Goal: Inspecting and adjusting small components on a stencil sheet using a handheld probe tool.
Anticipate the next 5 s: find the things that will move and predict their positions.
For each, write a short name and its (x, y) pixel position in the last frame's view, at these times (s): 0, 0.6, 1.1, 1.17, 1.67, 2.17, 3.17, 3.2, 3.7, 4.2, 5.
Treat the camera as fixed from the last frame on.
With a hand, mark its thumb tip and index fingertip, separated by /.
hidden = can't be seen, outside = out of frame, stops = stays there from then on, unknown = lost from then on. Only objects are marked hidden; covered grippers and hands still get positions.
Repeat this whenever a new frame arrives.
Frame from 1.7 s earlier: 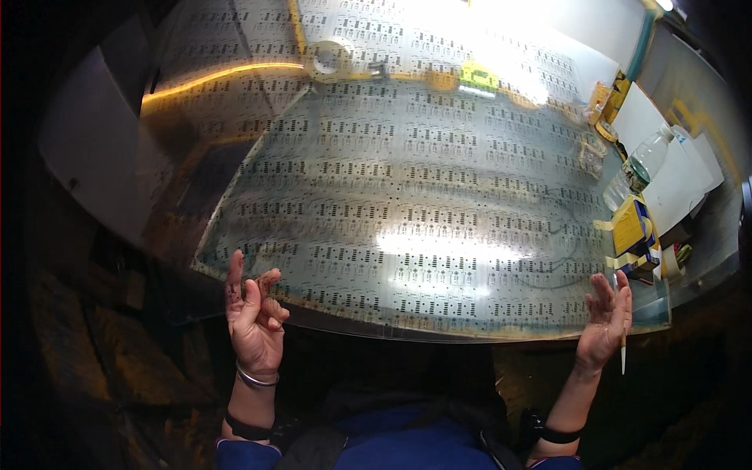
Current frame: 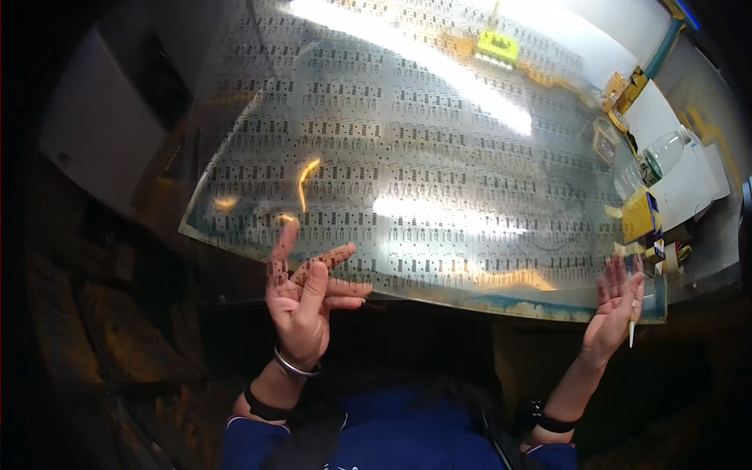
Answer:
transparent printed stencil sheet: (405, 135) (435, 171) (432, 173) (431, 174) (430, 169) (423, 166) (433, 139) (433, 137) (432, 146) (420, 181) (431, 193)
white probe tool: (633, 315) (530, 279) (513, 292) (512, 292) (514, 291) (514, 290) (524, 298) (523, 297) (523, 296) (525, 291) (560, 300)
left hand: (310, 262)/(292, 220) (354, 264)/(331, 227) (354, 265)/(329, 226) (354, 264)/(330, 225) (358, 265)/(333, 225) (360, 266)/(334, 225) (355, 278)/(326, 235) (355, 277)/(326, 234) (346, 288)/(321, 232) (257, 230)/(277, 218) (305, 216)/(315, 199)
right hand: (643, 276)/(636, 255) (485, 266)/(471, 257) (464, 286)/(461, 277) (465, 287)/(462, 278) (469, 287)/(466, 281) (470, 286)/(468, 282) (480, 301)/(479, 295) (480, 301)/(479, 295) (481, 300)/(477, 293) (478, 297)/(476, 293) (523, 303)/(519, 297)

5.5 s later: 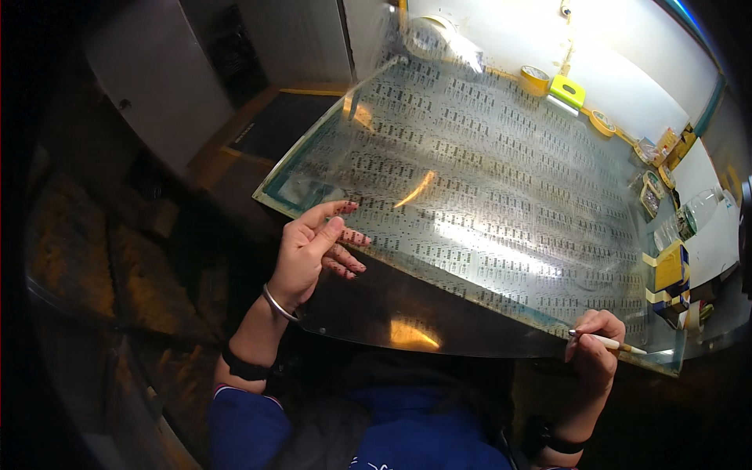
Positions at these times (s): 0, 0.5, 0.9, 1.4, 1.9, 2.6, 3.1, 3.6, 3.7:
transparent printed stencil sheet: (488, 194) (453, 182) (478, 194) (481, 198) (492, 198) stops
white probe tool: (612, 344) (626, 338) (576, 333) (628, 324) (559, 305) (553, 310) stops
left hand: (338, 215)/(352, 206) (338, 247)/(349, 236) (482, 316)/(491, 326) (415, 276)/(420, 251) (454, 310)/(460, 272) (453, 309)/(459, 271) unknown
right hand: (585, 339)/(584, 331) (614, 325)/(611, 319) (541, 312)/(544, 303) (612, 294)/(612, 286) (511, 291)/(513, 289) (508, 294)/(509, 291) stops

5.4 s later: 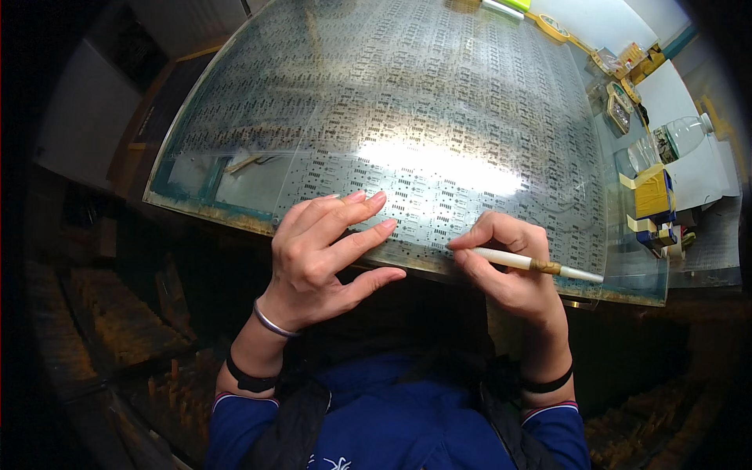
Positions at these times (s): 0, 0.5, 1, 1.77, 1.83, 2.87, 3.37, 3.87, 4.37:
white probe tool: (526, 262) (526, 263) (524, 261) (524, 261) (526, 261) (553, 238) (508, 310) (582, 319) (539, 261)
right hand: (462, 250)/(460, 244) (461, 250)/(460, 245) (461, 251)/(459, 246) (458, 249)/(458, 244) (460, 252)/(459, 248) (507, 212)/(490, 206) (446, 283)/(438, 275) (550, 280)/(497, 274) (480, 241)/(477, 232)

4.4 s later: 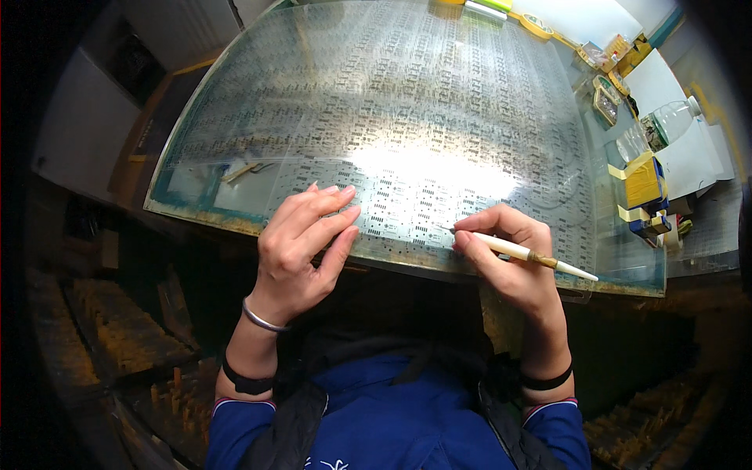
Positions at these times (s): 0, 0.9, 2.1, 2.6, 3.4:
white probe tool: (523, 253) (535, 245) (517, 345) (579, 249) (582, 258)
left hand: (349, 228)/(356, 209) (300, 208)/(293, 159) (358, 237)/(366, 204) (374, 245)/(379, 206) (408, 303)/(420, 285)
right hand: (462, 235)/(460, 226) (482, 227)/(472, 220) (464, 367)/(452, 370) (548, 219)/(532, 213) (533, 246)/(528, 243)

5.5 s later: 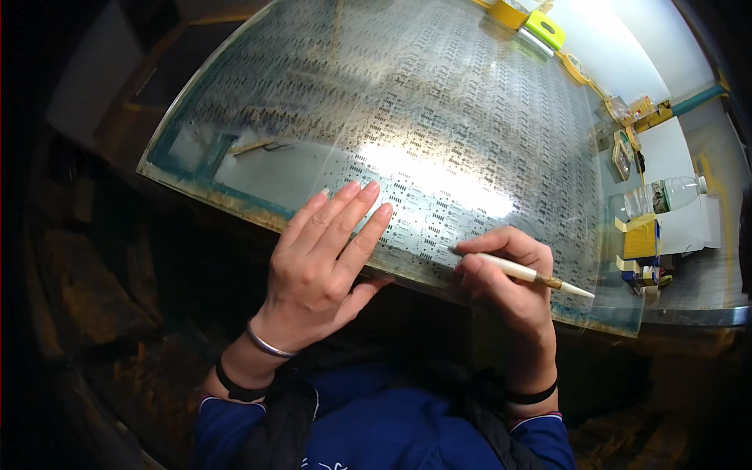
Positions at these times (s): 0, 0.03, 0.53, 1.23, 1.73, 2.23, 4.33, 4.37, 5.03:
transparent printed stencil sheet: (423, 123) (423, 123) (423, 123) (423, 123) (423, 123) (423, 123) (423, 123) (423, 123) (434, 141)
white probe tool: (526, 274) (529, 269) (540, 258) (532, 258) (485, 257) (457, 259) (618, 334) (616, 332) (618, 301)
left hand: (375, 276)/(391, 207) (376, 276)/(391, 207) (422, 312)/(440, 262) (405, 303)/(409, 255) (334, 265)/(321, 185) (326, 261)/(324, 191) (278, 133)/(275, 104) (279, 131)/(274, 101) (264, 122)/(240, 100)
right hand: (467, 261)/(460, 250) (471, 254)/(465, 243) (491, 231)/(485, 220) (486, 232)/(483, 221) (417, 236)/(415, 221) (389, 245)/(385, 234) (626, 290)/(616, 275) (624, 287)/(616, 272) (611, 263)/(608, 252)

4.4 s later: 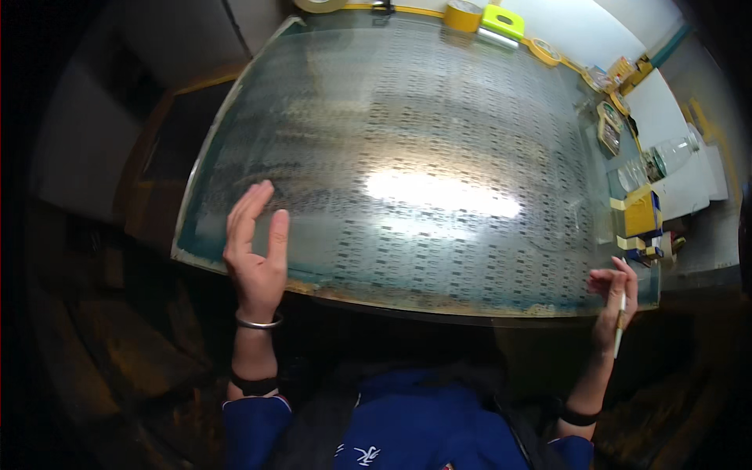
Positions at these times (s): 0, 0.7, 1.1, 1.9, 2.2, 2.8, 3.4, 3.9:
transparent printed stencil sheet: (423, 159) (450, 165) (441, 159) (440, 160) (439, 161) (438, 158) (468, 178) (471, 180)
white probe tool: (620, 315) (620, 284) (616, 282) (618, 283) stops
left hand: (280, 212)/(269, 190) (267, 201)/(242, 185) (270, 200)/(247, 189) (270, 200)/(250, 191) (271, 200)/(250, 191) (269, 202)/(247, 191) (385, 311)/(396, 335) (364, 260)/(377, 248)
right hand: (622, 271)/(613, 256) (605, 250)/(601, 239) (600, 253)/(598, 243) (601, 257)/(601, 248) (601, 258)/(601, 249) (604, 256)/(603, 248) (608, 252)/(606, 243) (608, 253)/(607, 242)

